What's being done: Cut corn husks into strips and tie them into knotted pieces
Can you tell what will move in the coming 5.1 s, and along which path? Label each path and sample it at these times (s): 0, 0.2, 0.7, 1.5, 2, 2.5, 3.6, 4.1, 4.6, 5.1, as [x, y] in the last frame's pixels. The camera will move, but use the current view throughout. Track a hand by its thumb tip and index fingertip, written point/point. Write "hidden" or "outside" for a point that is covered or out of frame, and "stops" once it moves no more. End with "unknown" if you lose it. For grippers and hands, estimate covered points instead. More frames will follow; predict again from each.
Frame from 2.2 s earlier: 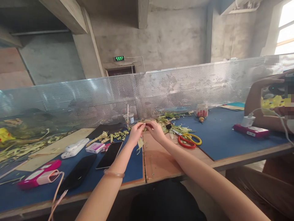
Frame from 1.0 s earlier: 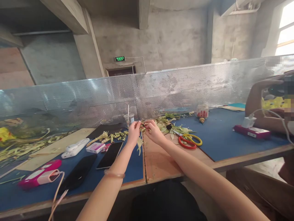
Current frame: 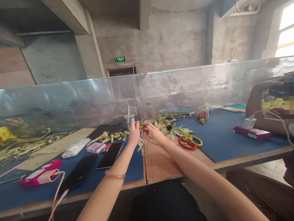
bundle of pale green corn husk strips: [141, 141] [140, 141] [140, 141] [143, 136] [153, 133] [151, 121] [170, 166] [162, 154] stops
thin black cord: hidden hidden hidden [147, 121] [153, 115] [155, 116] [158, 140] [155, 135] stops
left hand: [139, 122]/[139, 126] [138, 122]/[139, 126] [135, 122]/[136, 126] [139, 119]/[140, 120] [141, 113]/[143, 116] [144, 114]/[145, 116] [159, 136]/[159, 138] [154, 133]/[153, 133] [154, 133]/[153, 134] [157, 135]/[157, 135]
right hand: [148, 134]/[145, 133] [148, 134]/[145, 133] [149, 135]/[146, 135] [154, 123]/[153, 123] [160, 114]/[159, 114] [162, 118]/[163, 119] [160, 139]/[159, 140] [160, 133]/[158, 134] [159, 133]/[156, 135] [157, 134]/[154, 135]

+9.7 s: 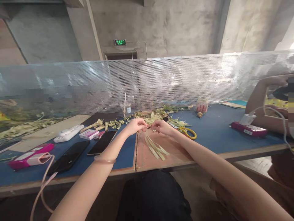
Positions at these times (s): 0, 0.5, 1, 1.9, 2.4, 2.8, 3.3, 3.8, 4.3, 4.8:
bundle of pale green corn husk strips: [153, 145] [153, 146] [153, 145] [152, 143] [150, 141] [148, 139] [143, 121] [147, 150] [153, 159] [153, 159]
thin black cord: [149, 128] [149, 128] [150, 129] [149, 126] [149, 124] [149, 122] [147, 108] [153, 148] [152, 154] [152, 153]
left hand: [148, 127]/[146, 128] [147, 128]/[143, 128] [147, 131]/[144, 130] [146, 127]/[142, 128] [144, 121]/[140, 123] [144, 119]/[141, 121] [139, 105]/[136, 106] [146, 143]/[142, 143] [154, 151]/[152, 152] [152, 152]/[150, 153]
right hand: [151, 128]/[152, 130] [152, 129]/[154, 131] [153, 129]/[154, 130] [155, 128]/[155, 129] [155, 126]/[155, 127] [157, 123]/[157, 126] [154, 107]/[155, 109] [164, 146]/[162, 148] [158, 152]/[156, 154] [156, 148]/[154, 149]

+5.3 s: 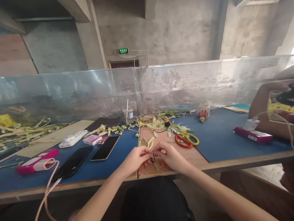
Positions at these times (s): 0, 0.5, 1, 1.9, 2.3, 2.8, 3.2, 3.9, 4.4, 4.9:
bundle of pale green corn husk strips: [155, 165] [157, 162] [156, 164] [152, 168] [152, 168] [153, 167] [153, 165] [152, 164] [147, 160] [146, 161]
thin black cord: [153, 158] [154, 158] [154, 158] [152, 162] [152, 162] [153, 160] [151, 159] [151, 158] [147, 157] [145, 158]
left hand: [153, 155]/[152, 156] [152, 156]/[154, 155] [152, 157]/[153, 155] [153, 158]/[150, 153] [154, 159]/[149, 153] [154, 161]/[153, 156] [153, 159]/[152, 153] [152, 157]/[151, 147] [148, 159]/[147, 153] [146, 159]/[146, 154]
right hand: [155, 152]/[154, 155] [156, 155]/[155, 156] [159, 157]/[157, 157] [156, 158]/[154, 158] [157, 159]/[155, 159] [156, 156]/[154, 156] [153, 158]/[153, 156] [154, 161]/[154, 161] [149, 165]/[150, 162] [147, 164]/[148, 159]

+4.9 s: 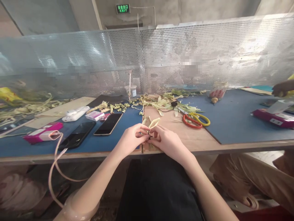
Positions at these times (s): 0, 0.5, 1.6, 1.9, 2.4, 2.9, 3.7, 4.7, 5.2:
bundle of pale green corn husk strips: [150, 138] [148, 139] [147, 132] [149, 134] stops
left hand: [151, 136]/[150, 131] [149, 136]/[149, 133] [145, 128]/[144, 125] [146, 134]/[147, 130] [147, 135]/[150, 131] [145, 136]/[148, 135] [146, 134]/[148, 136] [147, 135]/[151, 137] [145, 135]/[148, 134]
right hand: [151, 141]/[151, 137] [154, 139]/[150, 138] [150, 135]/[150, 134] stops

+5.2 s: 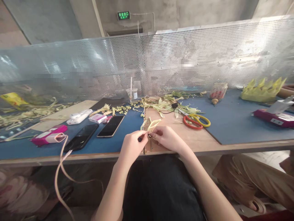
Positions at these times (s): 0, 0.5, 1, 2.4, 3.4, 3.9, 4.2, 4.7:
left hand: [147, 136]/[150, 135] [146, 135]/[148, 137] [146, 135]/[148, 136] [141, 131]/[142, 134] [151, 139]/[152, 140] [149, 136]/[147, 131] [149, 135]/[147, 131] [149, 135]/[151, 135]

